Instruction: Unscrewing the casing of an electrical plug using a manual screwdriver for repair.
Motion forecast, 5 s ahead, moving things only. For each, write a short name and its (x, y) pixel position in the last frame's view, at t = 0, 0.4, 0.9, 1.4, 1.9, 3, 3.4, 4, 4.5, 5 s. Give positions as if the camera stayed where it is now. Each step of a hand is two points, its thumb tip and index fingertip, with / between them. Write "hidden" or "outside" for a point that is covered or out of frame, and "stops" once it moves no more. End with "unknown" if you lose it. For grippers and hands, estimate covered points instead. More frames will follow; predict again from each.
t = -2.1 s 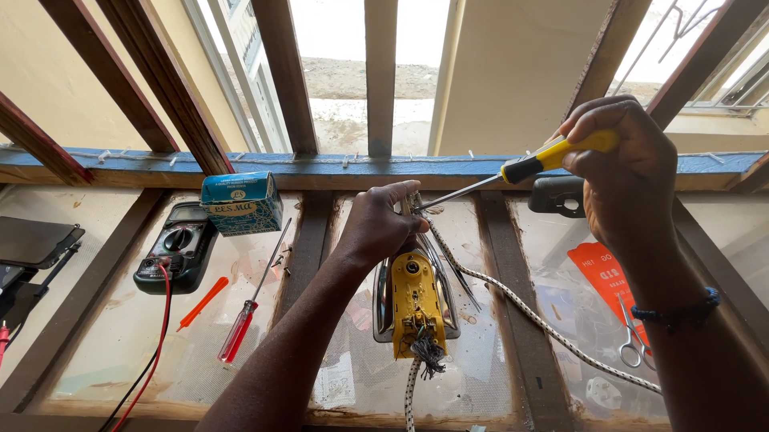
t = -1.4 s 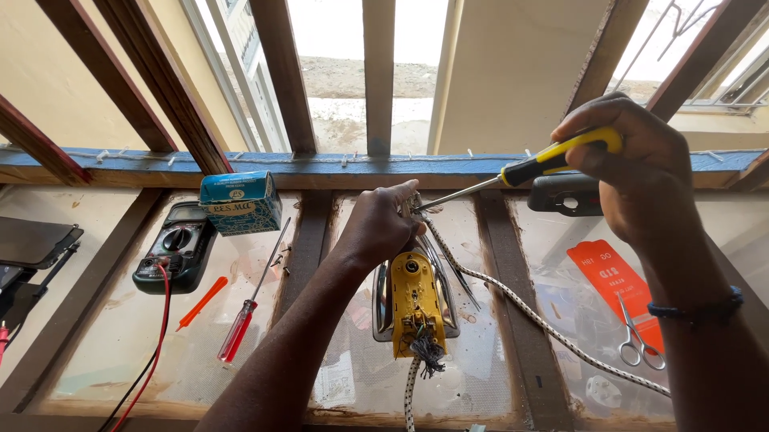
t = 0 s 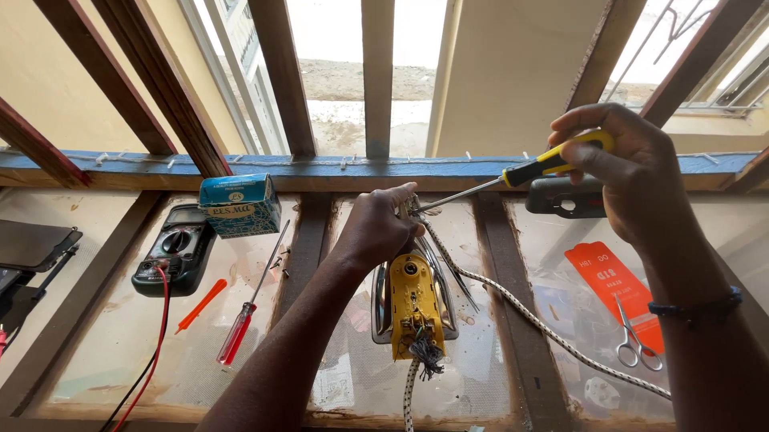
right hand: (569, 151)/(557, 135) (573, 131)/(557, 130) (574, 120)/(558, 131) stops

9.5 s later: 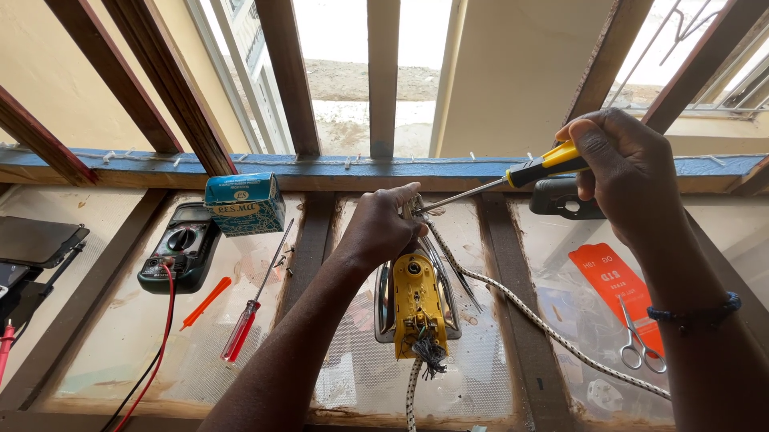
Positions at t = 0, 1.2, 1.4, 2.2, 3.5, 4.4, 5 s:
yellow and black screwdriver: (531, 172) (531, 173) (532, 173) (530, 170) (522, 169) (533, 169) (564, 172)
right hand: (580, 126)/(562, 144) (580, 126)/(561, 144) (580, 130)/(560, 144) (584, 179)/(574, 134) (570, 181)/(564, 126) (554, 140)/(565, 130) (620, 153)/(612, 142)

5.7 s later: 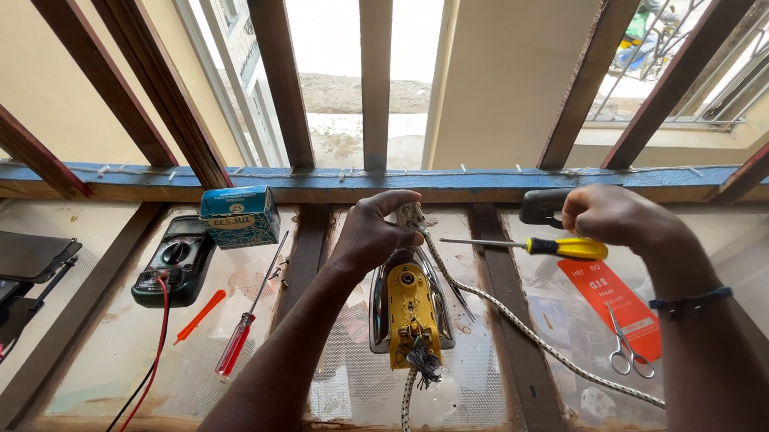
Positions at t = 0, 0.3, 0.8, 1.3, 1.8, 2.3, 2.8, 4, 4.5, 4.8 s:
electrical plug with braided cord: (410, 217) (418, 223) (426, 224) (427, 229) (429, 231) (426, 229) (423, 227) (426, 228) stops
left hand: (421, 243)/(423, 200) (436, 253)/(433, 207) (431, 244)/(437, 202) (427, 243)/(436, 208) (426, 244)/(432, 214) (420, 238)/(427, 211) (421, 237)/(426, 212) (424, 241)/(431, 216) stops
right hand: (590, 230)/(570, 233) (447, 233)/(451, 226) (439, 237)/(437, 232) (444, 233)/(442, 231) (446, 230)/(444, 222) (447, 232)/(443, 221) (449, 233)/(437, 222) (451, 246)/(440, 234) (440, 233)/(443, 220) (446, 242)/(446, 210)

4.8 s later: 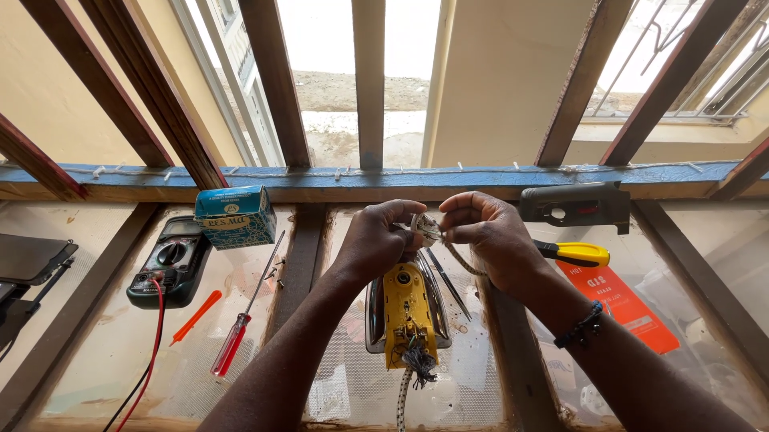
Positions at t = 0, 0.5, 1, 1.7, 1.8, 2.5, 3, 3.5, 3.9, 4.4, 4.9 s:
yellow and black screwdriver: (547, 250) (547, 250) (547, 250) (547, 250) (547, 250) (547, 250) (547, 250) (547, 250) (534, 249) (498, 195) (495, 201)
electrical plug with braided cord: (424, 228) (421, 226) (424, 227) (424, 227) (424, 227) (425, 227) (423, 229) (415, 222) (409, 216) (394, 211) (392, 210)
left hand: (422, 244)/(426, 214) (419, 239)/(423, 211) (420, 242)/(424, 213) (421, 241)/(425, 214) (421, 242)/(425, 214) (421, 242)/(425, 214) (424, 243)/(430, 215) (415, 232)/(421, 206) (407, 219)/(416, 194) (372, 220)/(401, 191) (372, 221)/(393, 187)
right hand: (442, 241)/(441, 210) (433, 234)/(434, 223) (448, 227)/(446, 206) (449, 225)/(460, 210) (448, 225)/(457, 207) (438, 207)/(429, 203) (440, 238)/(436, 227) (449, 230)/(442, 209) (551, 270)/(540, 240) (509, 207)/(500, 190) (513, 206)/(495, 191)

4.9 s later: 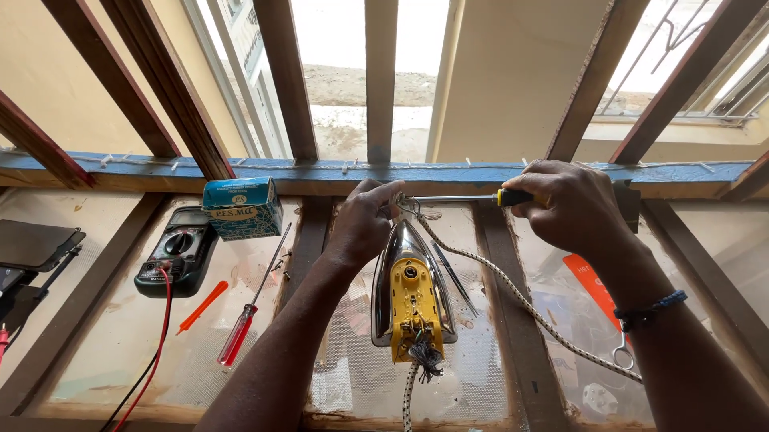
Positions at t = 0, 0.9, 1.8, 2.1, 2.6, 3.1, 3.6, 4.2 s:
yellow and black screwdriver: (507, 197) (501, 202) (503, 183) (506, 181) (506, 188) (510, 187) (509, 194) (532, 222)
left hand: (380, 215)/(402, 181) (393, 207)/(409, 187) (378, 213)/(400, 183) (377, 215)/(402, 182) (384, 211)/(403, 183) (387, 211)/(406, 183) (378, 216)/(405, 184) (400, 212)/(411, 181)
right hand: (524, 203)/(506, 187) (501, 210)/(494, 189) (565, 140)/(551, 150) (551, 163)/(539, 150) (544, 145)/(546, 149) (561, 140)/(542, 163) (533, 196)/(524, 180) (570, 235)/(557, 232)

